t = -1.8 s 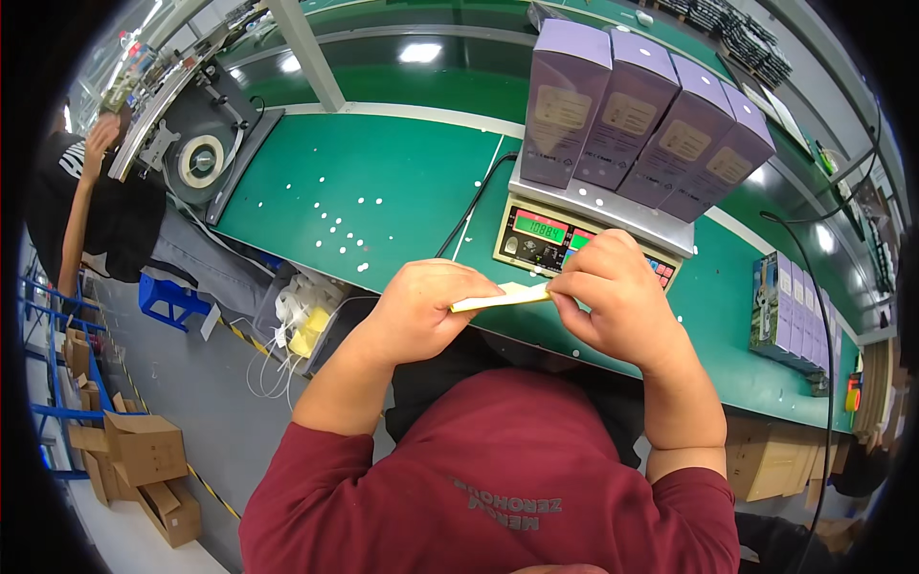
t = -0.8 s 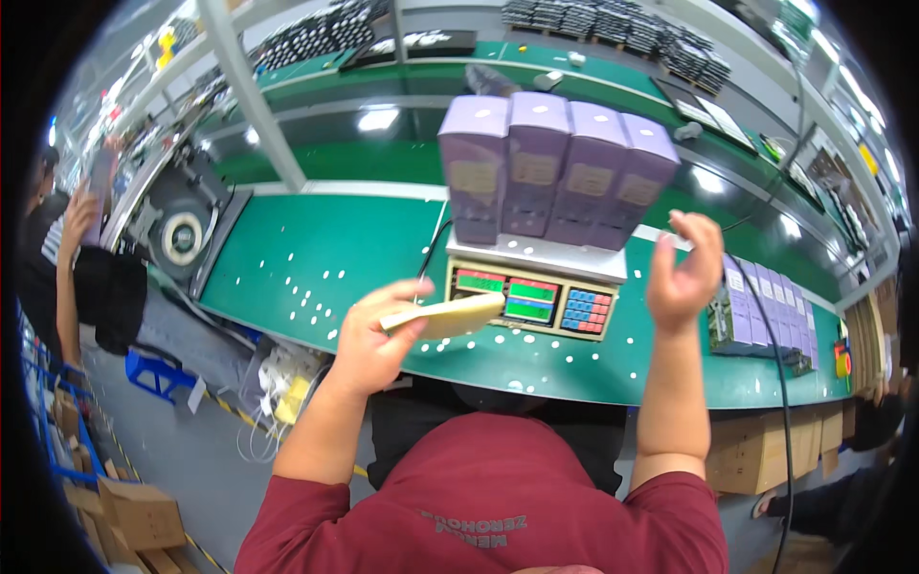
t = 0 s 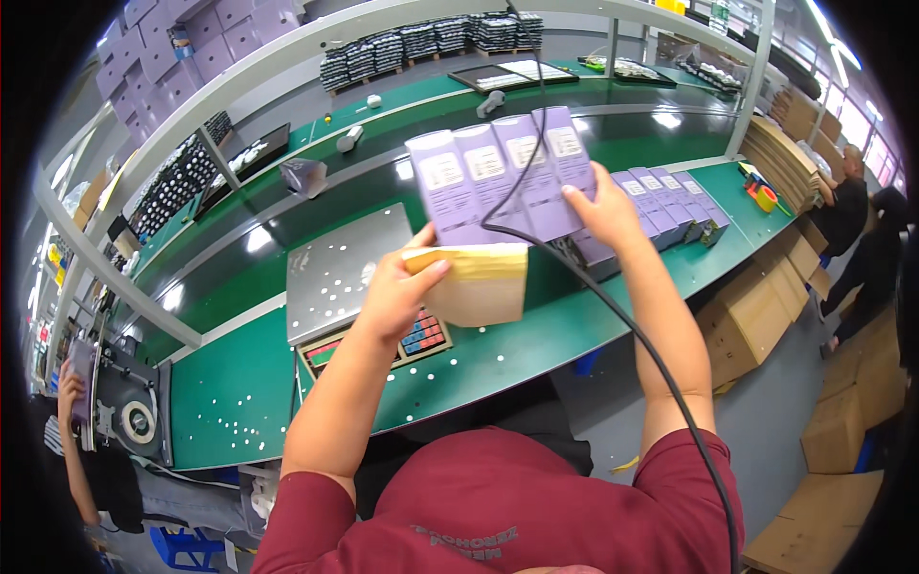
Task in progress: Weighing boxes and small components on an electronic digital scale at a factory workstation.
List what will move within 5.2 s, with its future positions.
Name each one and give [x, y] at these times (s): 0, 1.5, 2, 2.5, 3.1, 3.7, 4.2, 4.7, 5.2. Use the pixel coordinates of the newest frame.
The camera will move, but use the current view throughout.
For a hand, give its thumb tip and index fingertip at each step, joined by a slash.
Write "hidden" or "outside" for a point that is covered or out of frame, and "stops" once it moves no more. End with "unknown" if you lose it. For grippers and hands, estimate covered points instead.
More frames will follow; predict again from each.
yellow sticker sheet: [474, 281] [530, 352] [528, 354] [539, 342] [646, 262] [671, 262] [598, 361] [525, 375] [501, 389]
set of four purple boxes: [503, 178] [628, 189] [639, 190] [626, 186] [643, 188] [668, 182] [668, 197] [664, 189] [664, 184]
left hand: [442, 264]/[452, 246] [514, 324]/[527, 309] [513, 329]/[527, 316] [521, 318]/[531, 296] [637, 238]/[641, 235] [665, 248]/[667, 247] [587, 347]/[596, 347] [506, 365]/[510, 369] [480, 375]/[484, 378]
right hand: [566, 191]/[588, 166] [546, 216]/[563, 184] [561, 212]/[579, 180] [667, 203]/[670, 186] [709, 196]/[706, 200] [736, 199]/[741, 203] [727, 220]/[717, 214] [722, 215]/[719, 215] [690, 207]/[706, 212]

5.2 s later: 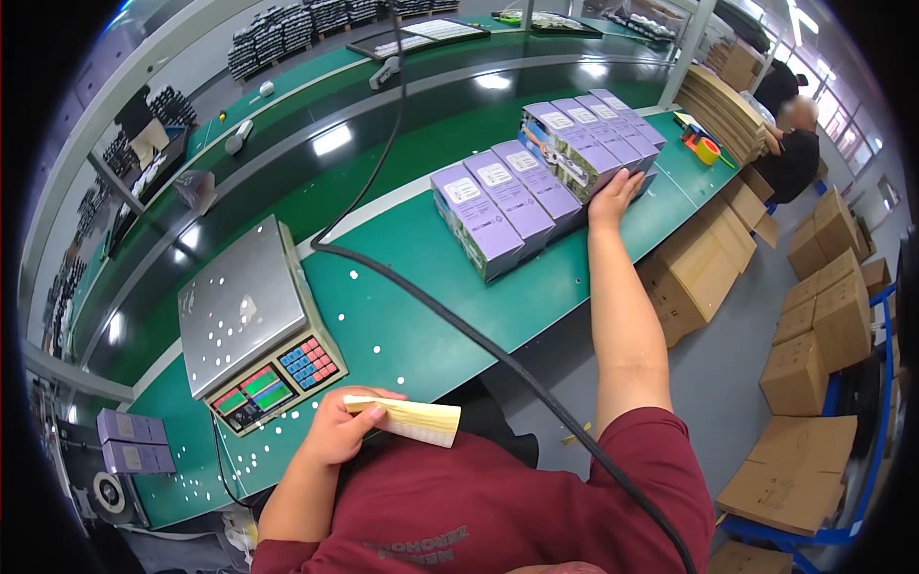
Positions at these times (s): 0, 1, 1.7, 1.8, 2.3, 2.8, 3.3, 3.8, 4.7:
yellow sticker sheet: [409, 419] [378, 421] [364, 426] [364, 427] [359, 433] [351, 442] [357, 431] [353, 436] [363, 420]
pair of purple boxes: hidden [112, 499] [112, 499] [114, 503] [128, 477] [106, 461] [188, 303] [194, 285] [194, 285]
purple product box: hidden [106, 460] [106, 460] [106, 460] [106, 460] [106, 460] [106, 460] [137, 425] [135, 357]
left hand: [381, 409]/[389, 407] [266, 443]/[251, 414] [102, 441]/[95, 449] [108, 436]/[101, 446] [123, 425]/[103, 437] [113, 442]/[77, 405] [209, 260]/[184, 189] [125, 395]/[101, 399] [153, 322]/[104, 261]
right hand: [622, 168]/[641, 172] [397, 402]/[403, 398] [382, 410]/[386, 404] [382, 411]/[385, 405] [381, 414]/[383, 409] [374, 424]/[377, 418] [376, 411]/[382, 407] [372, 414]/[380, 410] [382, 401]/[387, 400]

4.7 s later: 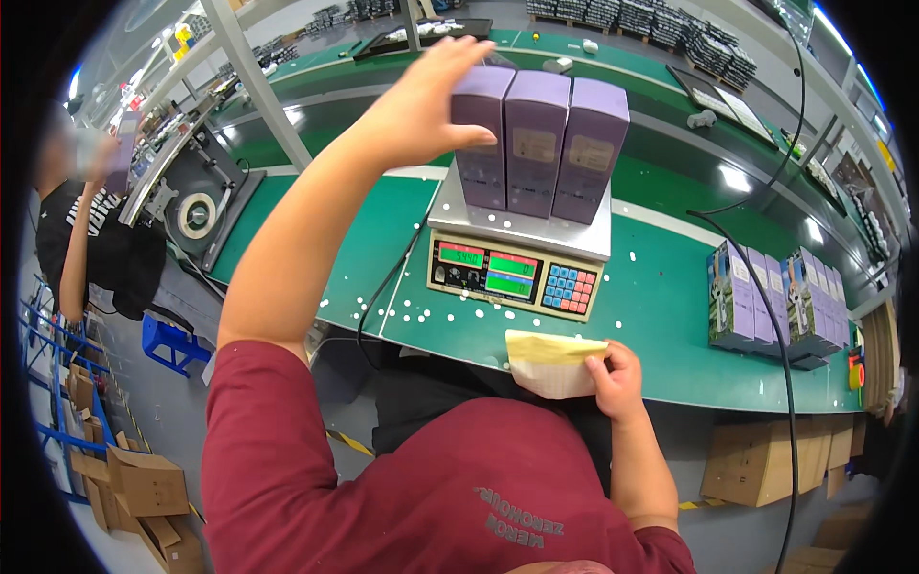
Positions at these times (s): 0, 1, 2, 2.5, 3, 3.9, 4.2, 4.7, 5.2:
yellow sticker sheet: [553, 363] [395, 291] [389, 300] [419, 322] [431, 321] [478, 337] [476, 338] [487, 343] [484, 342]
left hand: [485, 133]/[493, 45] [371, 266]/[384, 254] [367, 278]/[379, 267] [400, 325]/[402, 321] [412, 323]/[420, 320] [459, 323]/[465, 325] [467, 330]/[467, 332] stops
right hand: [584, 362]/[586, 364] [493, 422]/[489, 418] [471, 398]/[486, 398] [496, 345]/[492, 337] [499, 325]/[493, 321] [611, 174]/[608, 169] [526, 319]/[521, 311] [585, 111]/[590, 111] [578, 89]/[590, 90]

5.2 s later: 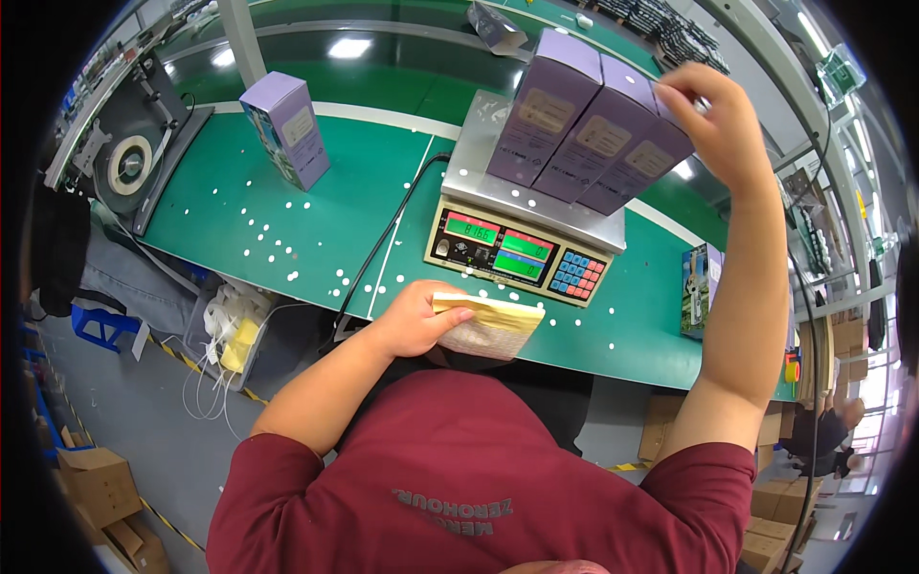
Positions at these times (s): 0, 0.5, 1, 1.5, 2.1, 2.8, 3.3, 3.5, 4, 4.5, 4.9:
yellow sticker sheet: [490, 324] [488, 323] [490, 327] [493, 323] [489, 323] [465, 214] [637, 259] [698, 308] [674, 354] [570, 347] [529, 346]
pair of purple boxes: [626, 143] [626, 143] [626, 143] [626, 143] [626, 143] [626, 143] [726, 222] [761, 264] [761, 299] stops
purple product box: [543, 110] [543, 110] [543, 110] [543, 110] [543, 110] [543, 110] [690, 181] [735, 235] [740, 286] [737, 295] [737, 295]
left hand: [471, 313]/[472, 311] [474, 315]/[475, 310] [472, 317]/[475, 311] [475, 317]/[478, 310] [472, 315]/[471, 312] [443, 200]/[449, 159] [628, 234]/[634, 213] [701, 289]/[707, 279] [673, 335]/[673, 330] [549, 343]/[554, 322] [314, 91]/[267, 59]
right hand: [664, 96]/[670, 100] [542, 314]/[544, 304] [576, 255]/[577, 243] [556, 297]/[554, 290] [588, 65]/[583, 34] [617, 183]/[690, 163] [699, 244]/[744, 230] [749, 278]/[783, 268] [724, 316]/[743, 302] [587, 366]/[588, 337] [550, 349]/[542, 334]

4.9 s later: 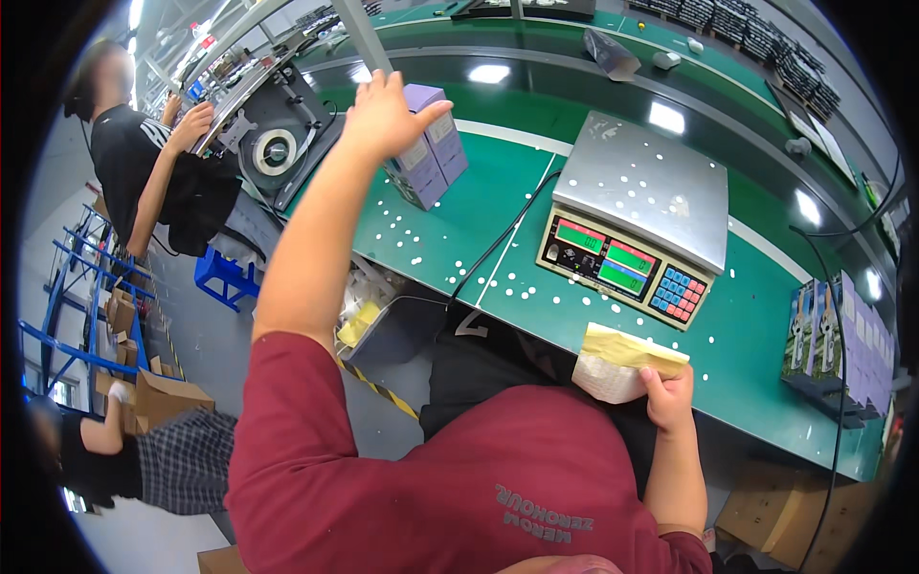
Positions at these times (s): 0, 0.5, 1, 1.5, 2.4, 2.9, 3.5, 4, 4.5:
yellow sticker sheet: [623, 363] [608, 364] [607, 359] [612, 351] [583, 350] [577, 340] [576, 338] [579, 339] [586, 346]
purple product box: [441, 138] [536, 76] [707, 165] [700, 179] stops
purple product box: [415, 166] [497, 92] [649, 154] [615, 142] [431, 172] [474, 140] [606, 170] [645, 155] [639, 136]
left hand: [444, 107]/[402, 79] [518, 67]/[504, 21] [725, 133]/[734, 75] [599, 361]/[606, 342] [411, 155]/[416, 154] [456, 111]/[483, 115] [593, 142]/[613, 158] [625, 177]/[649, 159] [645, 172]/[627, 108]
right hand: [642, 369]/[639, 353] [629, 369]/[624, 359] [626, 372]/[625, 366] [620, 362]/[621, 356] [612, 362]/[629, 367] [604, 362]/[622, 369] [598, 367]/[613, 368] [600, 368]/[613, 370] [612, 365]/[625, 371]

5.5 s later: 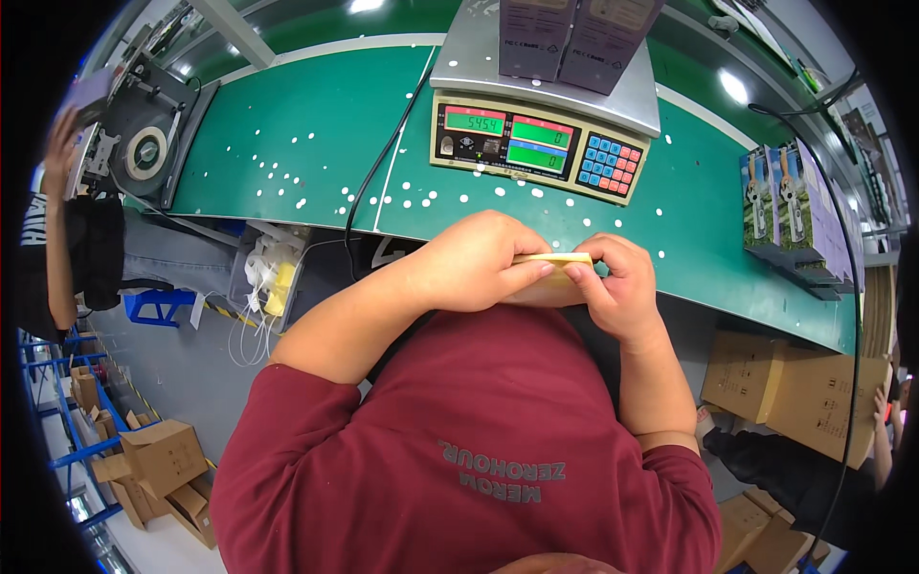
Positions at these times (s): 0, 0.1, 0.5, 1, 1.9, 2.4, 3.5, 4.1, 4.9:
yellow sticker sheet: [551, 276] [551, 280] [550, 277] [548, 280] [551, 273] [555, 264] [566, 234] [568, 268] [558, 239]
left hand: [548, 274]/[546, 267] [550, 274]/[545, 269] [549, 276]/[541, 270] [554, 274]/[548, 265] [541, 268]/[534, 260] [526, 260]/[524, 253] [533, 218]/[516, 228] [533, 243]/[536, 240] [520, 223]/[519, 227]
right hand: [568, 264]/[578, 264] [569, 267]/[576, 266] [568, 267]/[569, 267] [574, 261]/[576, 264] [582, 257]/[586, 257] [595, 246]/[600, 247] [645, 189]/[644, 181] [600, 157]/[599, 152] [582, 149]/[575, 139]

